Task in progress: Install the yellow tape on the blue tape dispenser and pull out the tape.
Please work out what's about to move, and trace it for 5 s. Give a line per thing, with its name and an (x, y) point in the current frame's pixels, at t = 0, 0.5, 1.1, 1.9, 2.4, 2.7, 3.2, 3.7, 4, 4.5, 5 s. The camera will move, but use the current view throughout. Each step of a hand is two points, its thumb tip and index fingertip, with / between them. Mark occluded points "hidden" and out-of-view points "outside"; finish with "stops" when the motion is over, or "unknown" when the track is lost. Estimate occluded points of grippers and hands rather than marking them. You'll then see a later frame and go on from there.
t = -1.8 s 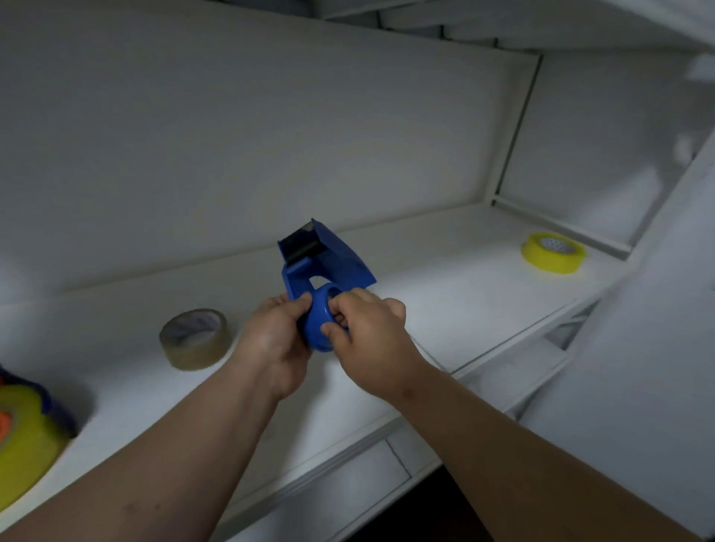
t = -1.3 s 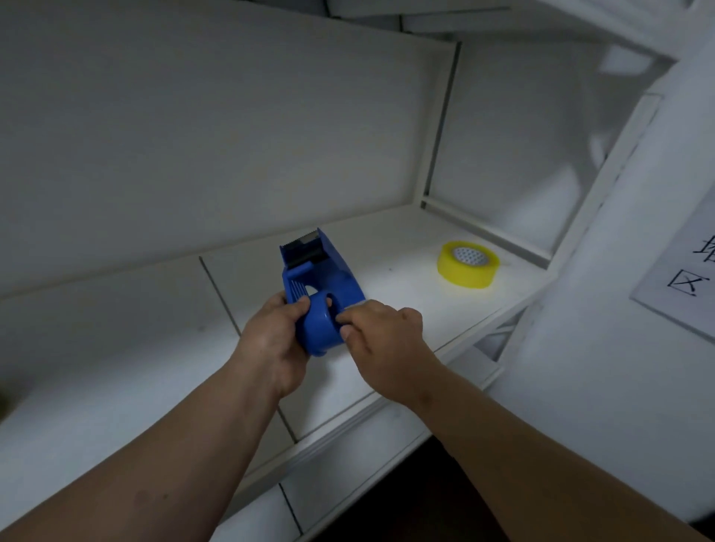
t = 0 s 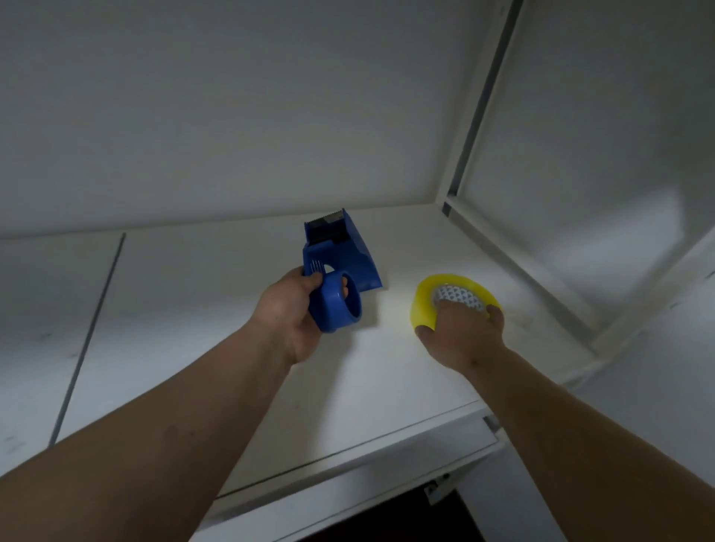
blue tape dispenser: (337, 270) (300, 263) (87, 275) outside outside outside outside outside outside hidden outside
yellow tape roll: (452, 303) (400, 279) (158, 280) outside outside outside outside outside outside outside outside
left hand: (318, 278)/(329, 267) (280, 275)/(289, 261) (53, 294)/(76, 272) outside outside unknown
right hand: (420, 323)/(438, 299) (390, 275)/(405, 264) (145, 277)/(137, 283) outside outside outside outside outside outside unknown

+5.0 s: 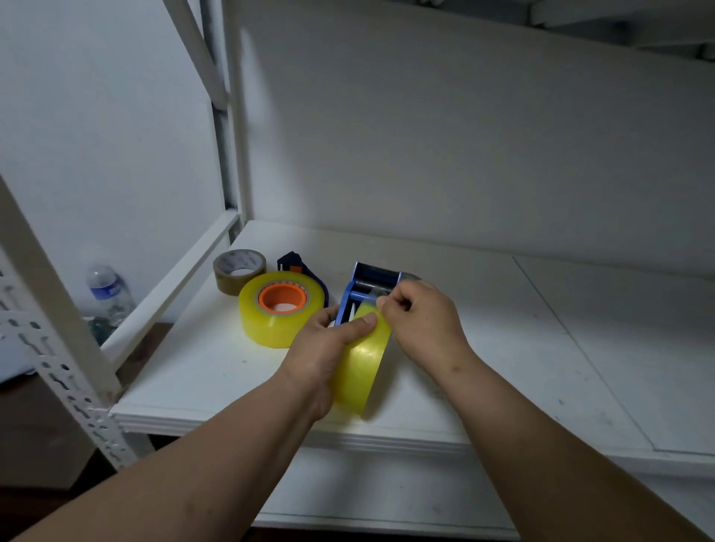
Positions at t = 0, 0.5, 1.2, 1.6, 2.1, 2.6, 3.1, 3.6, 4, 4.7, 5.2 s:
blue tape dispenser: (366, 293) (359, 286) (361, 284) (362, 283) (359, 285) (359, 283) (352, 278) (363, 286) (368, 285) (381, 288) (384, 287)
yellow tape roll: (362, 360) (359, 354) (361, 350) (361, 349) (360, 352) (359, 348) (356, 343) (360, 343) (364, 340) (373, 338) (372, 338)
left hand: (376, 318)/(361, 308) (375, 305)/(363, 307) (368, 296)/(357, 304) (354, 287)/(350, 308) (369, 308)/(352, 314) (364, 298)/(354, 305) (358, 283)/(350, 310) (376, 295)/(366, 315) (370, 289)/(368, 312) (383, 300)/(383, 302) (380, 312)/(373, 307)
right hand: (382, 295)/(393, 311) (390, 292)/(394, 307) (382, 285)/(397, 304) (377, 285)/(397, 302) (379, 279)/(396, 296) (379, 269)/(396, 282) (370, 267)/(379, 283) (382, 261)/(382, 269) (377, 242)/(386, 256) (398, 239)/(400, 247) (404, 218)/(408, 223)

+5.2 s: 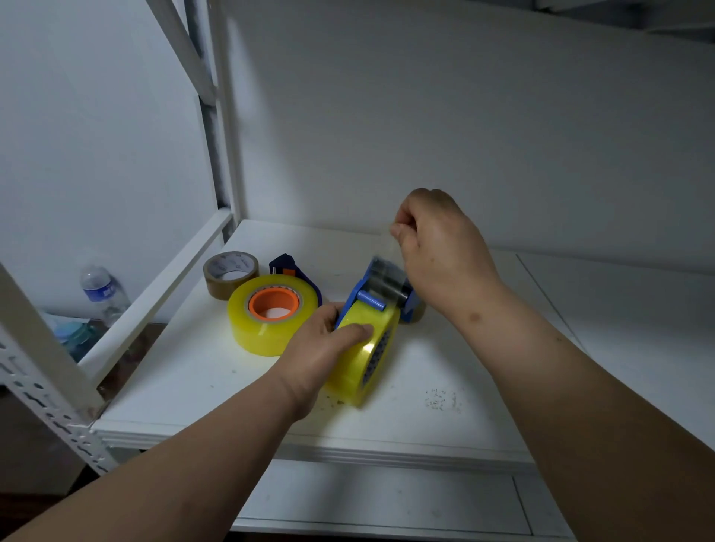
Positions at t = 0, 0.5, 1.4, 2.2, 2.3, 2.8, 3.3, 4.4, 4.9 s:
blue tape dispenser: (378, 295) (369, 298) (366, 312) (366, 318) (365, 322) (365, 322) (353, 316) (357, 317) (360, 303)
yellow tape roll: (364, 351) (355, 360) (349, 374) (352, 378) (352, 383) (353, 384) (346, 377) (351, 377) (351, 367)
left hand: (373, 323)/(367, 316) (369, 310)/(357, 318) (367, 329)/(347, 328) (340, 309)/(345, 320) (339, 311)/(348, 324) (339, 309)/(355, 314) (300, 292)/(337, 300) (294, 292)/(340, 307) (281, 284)/(335, 311)
right hand: (398, 223)/(402, 229) (405, 201)/(415, 210) (427, 233)/(427, 240) (399, 281)/(399, 294) (398, 292)/(400, 302) (395, 321)/(375, 316) (376, 280)/(342, 289) (381, 267)/(345, 264) (361, 328)/(357, 310)

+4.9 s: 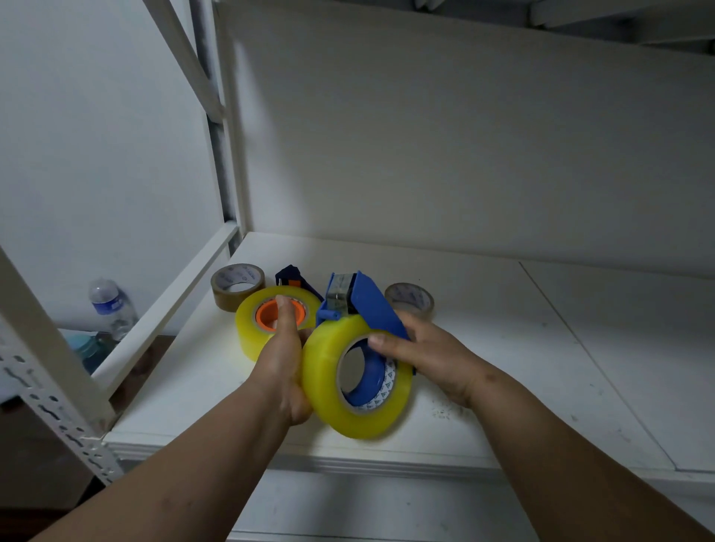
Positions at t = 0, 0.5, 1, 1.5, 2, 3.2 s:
blue tape dispenser: (365, 313) (372, 303) (377, 318) (384, 308) stops
yellow tape roll: (357, 377) (360, 363) (371, 358) (378, 343) (381, 331) (377, 331)
left hand: (288, 295)/(341, 321) (326, 285)/(359, 316) (356, 337)/(338, 294) (364, 375)/(374, 336) (374, 349)/(373, 318) (311, 353)/(308, 310)
right hand: (367, 337)/(363, 320) (368, 350)/(382, 319) (383, 347)/(394, 339) (390, 328)/(405, 324) (394, 312)/(413, 294) (359, 351)/(366, 326)

